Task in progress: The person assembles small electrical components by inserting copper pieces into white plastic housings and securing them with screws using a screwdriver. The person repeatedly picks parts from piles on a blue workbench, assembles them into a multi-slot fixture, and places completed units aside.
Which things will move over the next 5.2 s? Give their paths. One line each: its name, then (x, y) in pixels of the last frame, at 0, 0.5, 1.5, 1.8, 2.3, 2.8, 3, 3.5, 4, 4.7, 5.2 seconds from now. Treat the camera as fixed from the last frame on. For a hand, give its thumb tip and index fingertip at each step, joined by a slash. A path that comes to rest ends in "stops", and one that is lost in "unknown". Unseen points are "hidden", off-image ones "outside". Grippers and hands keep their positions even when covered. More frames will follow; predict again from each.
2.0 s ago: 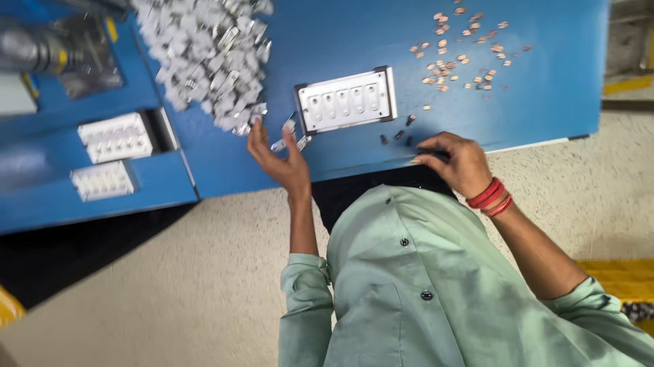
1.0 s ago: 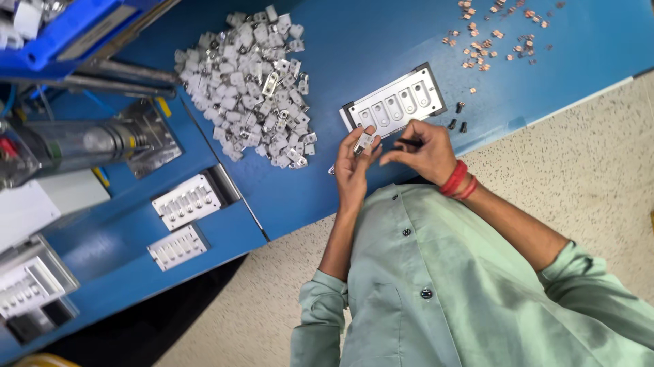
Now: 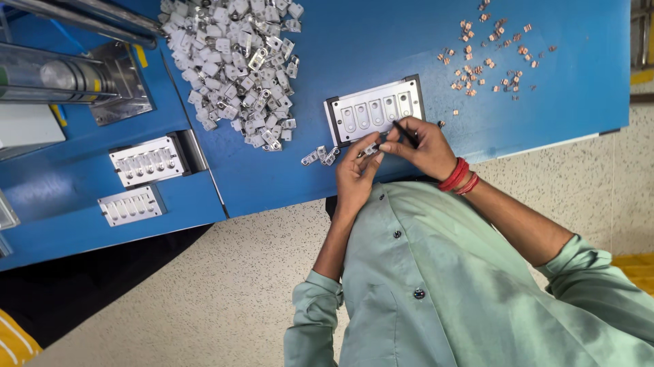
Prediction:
black tweezers: (405, 134) (397, 160) (409, 150) (436, 127) (414, 146) (422, 158) (411, 160) (411, 144) (401, 148) (459, 137) (438, 126)
white plastic housing: (372, 148) (363, 151) (355, 128) (347, 113) (349, 113) (358, 98) stops
white plastic housing: (331, 156) hidden hidden hidden hidden (345, 146) (368, 153) (384, 146) (375, 143) (376, 101) (360, 101)
left hand: (380, 157)/(375, 132) (375, 149)/(370, 136) (366, 140)/(358, 123) (353, 129)/(332, 105) (356, 126)/(343, 105) (339, 164)/(352, 148) (367, 160)/(362, 149) (390, 151)/(389, 136) (381, 146)/(385, 129) (378, 116)/(358, 86) (340, 154)/(330, 143)
right hand: (385, 148)/(391, 144) (397, 163)/(388, 157) (406, 156)/(407, 151) (432, 137)/(429, 128) (410, 151)/(407, 143) (410, 163)/(408, 154) (398, 165)/(395, 157) (392, 153)/(394, 140) (409, 161)/(406, 152) (455, 138)/(455, 132) (424, 131)/(436, 123)

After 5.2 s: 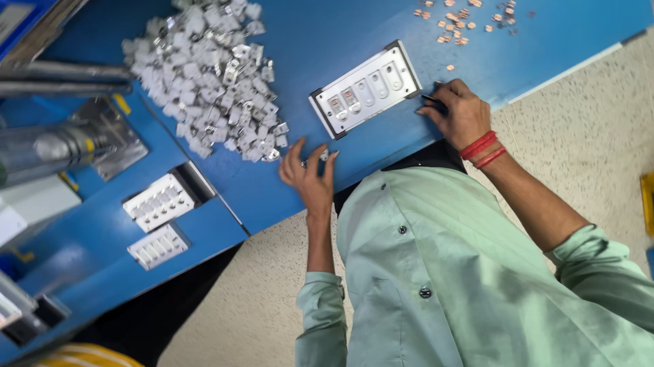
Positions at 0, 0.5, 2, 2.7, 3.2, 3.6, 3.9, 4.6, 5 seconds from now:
black tweezers: (434, 103) (411, 120) (412, 129) (439, 110) (398, 132) (389, 161) (382, 157) (392, 61) (439, 95)
white plastic housing: (323, 155) (346, 152) (346, 103) stops
white plastic housing: (303, 164) (303, 164) (303, 164) (312, 162) (364, 150) (357, 154) (360, 152) (363, 92) (363, 92)
left hand: (337, 156)/(324, 147) (360, 145)/(351, 129) (363, 111)/(347, 94) (319, 167)/(309, 157) (379, 150)/(373, 129) (371, 150)/(366, 134) (371, 156)/(370, 134) (273, 141)/(271, 118) (296, 145)/(283, 137)
right hand: (420, 112)/(432, 100) (398, 129)/(396, 118) (416, 142)/(418, 132) (426, 117)/(431, 102) (376, 152)/(381, 133) (398, 178)/(394, 171) (384, 174)/(379, 167) (383, 79)/(385, 58) (424, 103)/(432, 87)

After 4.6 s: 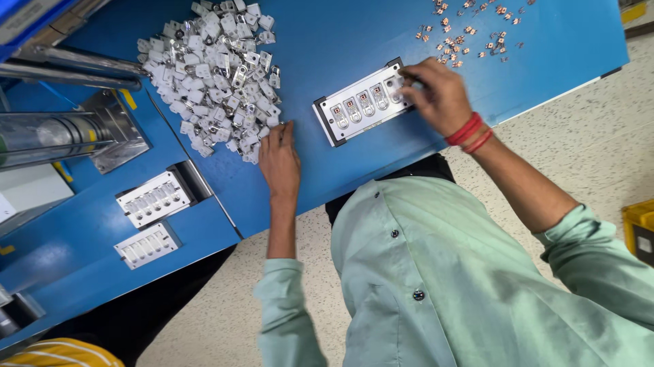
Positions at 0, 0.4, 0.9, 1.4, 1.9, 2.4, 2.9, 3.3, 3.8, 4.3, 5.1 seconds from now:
black tweezers: (411, 76) (449, 112) (413, 154) (402, 163) (413, 156) (403, 78) (457, 90) (417, 98) (355, 133) (326, 158) (483, 119)
five-slot metal fixture plate: (365, 103) (365, 103) (365, 103) (365, 103) (365, 103) (365, 103) (349, 126) (113, 222) (81, 211) (74, 218) hidden
five-slot metal fixture plate: (145, 246) (145, 246) (145, 246) (145, 246) (145, 246) (145, 246) (145, 246) (145, 246) (145, 246) (179, 241) (381, 109)
white plastic housing: hidden (317, 149) (381, 159) (372, 161) (382, 155) (399, 92) hidden hidden hidden hidden hidden
left hand: (289, 144)/(289, 122) (312, 148)/(300, 140) (385, 162)/(385, 143) (379, 161)/(379, 144) (398, 171)/(388, 134) (375, 152)/(374, 138) (353, 147)/(351, 137) (112, 228)/(114, 214) (71, 212)/(86, 199) (190, 253)/(162, 235) (386, 132)/(378, 74)
right hand: (401, 92)/(404, 73) (436, 119)/(444, 105) (396, 172)/(407, 161) (410, 175)/(406, 169) (408, 162)/(401, 149) (393, 106)/(396, 71) (423, 107)/(439, 75) (402, 103)/(407, 93) (343, 138)/(349, 129) (314, 162)/(314, 146) (467, 116)/(471, 106)

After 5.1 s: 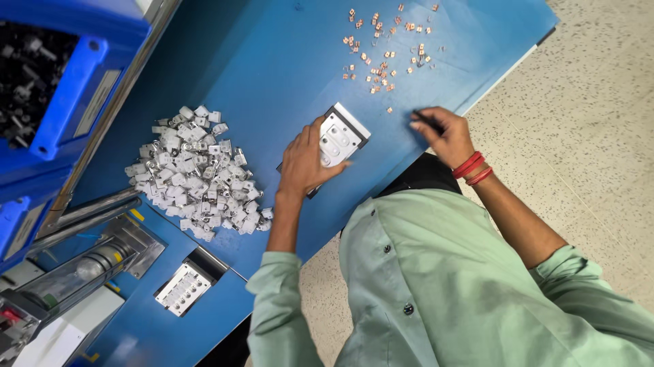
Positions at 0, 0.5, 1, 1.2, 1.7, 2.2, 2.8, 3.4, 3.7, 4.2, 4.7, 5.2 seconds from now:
black tweezers: (427, 120) (398, 108) (402, 104) (401, 93) (402, 91) (418, 103) (385, 183) (374, 188) (371, 187) (371, 187) (372, 193) (383, 198)
handful of small black parts: hidden hidden hidden hidden (333, 161) (367, 165) (357, 164) stops
handful of white plastic housings: hidden hidden hidden hidden hidden hidden hidden hidden hidden hidden (239, 213) (256, 202)
right hand: (412, 123)/(413, 112) (391, 110)/(392, 101) (393, 110)/(398, 101) (386, 97)/(396, 89) (387, 93)/(399, 89) (404, 111)/(408, 100) (380, 193)/(371, 186) (372, 196)/(366, 185) (367, 196)/(361, 185) (368, 196)/(358, 188) (372, 204)/(362, 195) (375, 209)/(368, 198)

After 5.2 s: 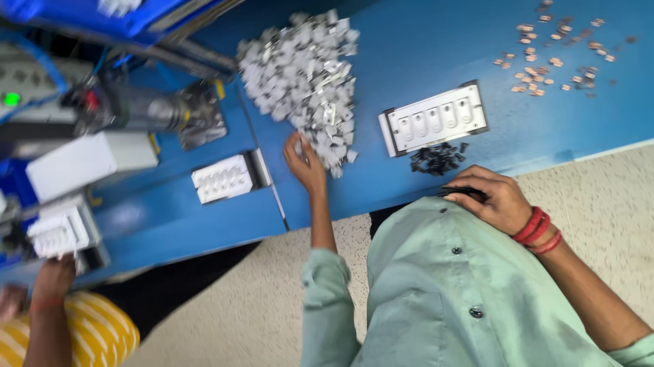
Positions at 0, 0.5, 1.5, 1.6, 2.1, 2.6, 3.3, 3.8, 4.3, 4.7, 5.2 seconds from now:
black tweezers: (465, 192) (481, 179) (483, 161) (486, 163) (495, 177) (483, 170) (519, 165) (582, 140) (519, 148) (470, 173) (469, 183)
handful of white plastic housings: (325, 146) (355, 151) (351, 155) stops
white plastic housing: hidden hidden (454, 171) (446, 168) (445, 173) (445, 168) (404, 131) (396, 141) stops
left hand: (304, 138)/(298, 132) (363, 156)/(349, 144) (457, 173)/(461, 150) (453, 172)/(457, 148) (464, 173)/(465, 157) (457, 174)/(462, 152) (427, 141)/(408, 120) (469, 156)/(458, 147) (447, 165)/(448, 157) (421, 177)/(428, 173) (408, 184)/(414, 179)
right hand: (450, 199)/(448, 186) (463, 184)/(463, 171) (467, 169)/(475, 158) (471, 173)/(478, 163) (486, 179)/(487, 170) (478, 179)/(475, 169) (511, 172)/(514, 163) (562, 136)/(569, 134) (499, 153)/(505, 143) (465, 187)/(464, 175) (461, 203)/(462, 189)

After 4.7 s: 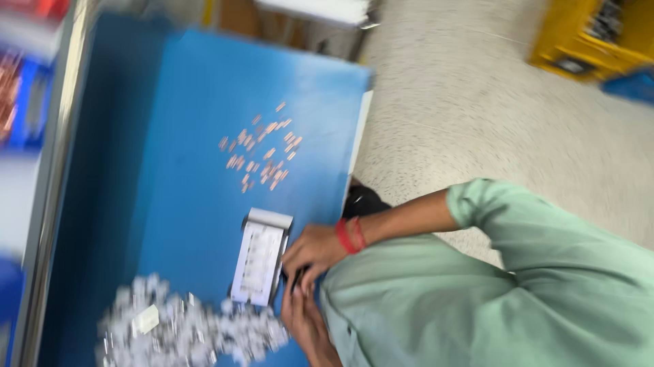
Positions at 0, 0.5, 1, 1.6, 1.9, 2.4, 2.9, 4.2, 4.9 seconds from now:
black tweezers: (297, 278) (311, 266) (316, 253) (308, 256) (311, 258) (301, 254) (283, 224) (289, 258) (293, 151)
white plastic housing: hidden hidden hidden hidden hidden (282, 283) hidden (248, 267) (250, 263)
left hand: (295, 289)/(295, 273) (301, 288)/(301, 274) (301, 287)/(298, 277) (300, 295)/(294, 288) (300, 290)/(292, 284) (295, 275)/(280, 273) (289, 252)/(277, 241) (253, 282)/(225, 290) (260, 277)/(234, 287)
right hand: (306, 295)/(298, 281) (324, 285)/(315, 271) (338, 268)/(328, 257) (324, 267)/(316, 259) (323, 269)/(318, 261) (310, 270)/(303, 256) (288, 247)/(285, 232) (297, 259)/(292, 255) (286, 160)/(280, 158)

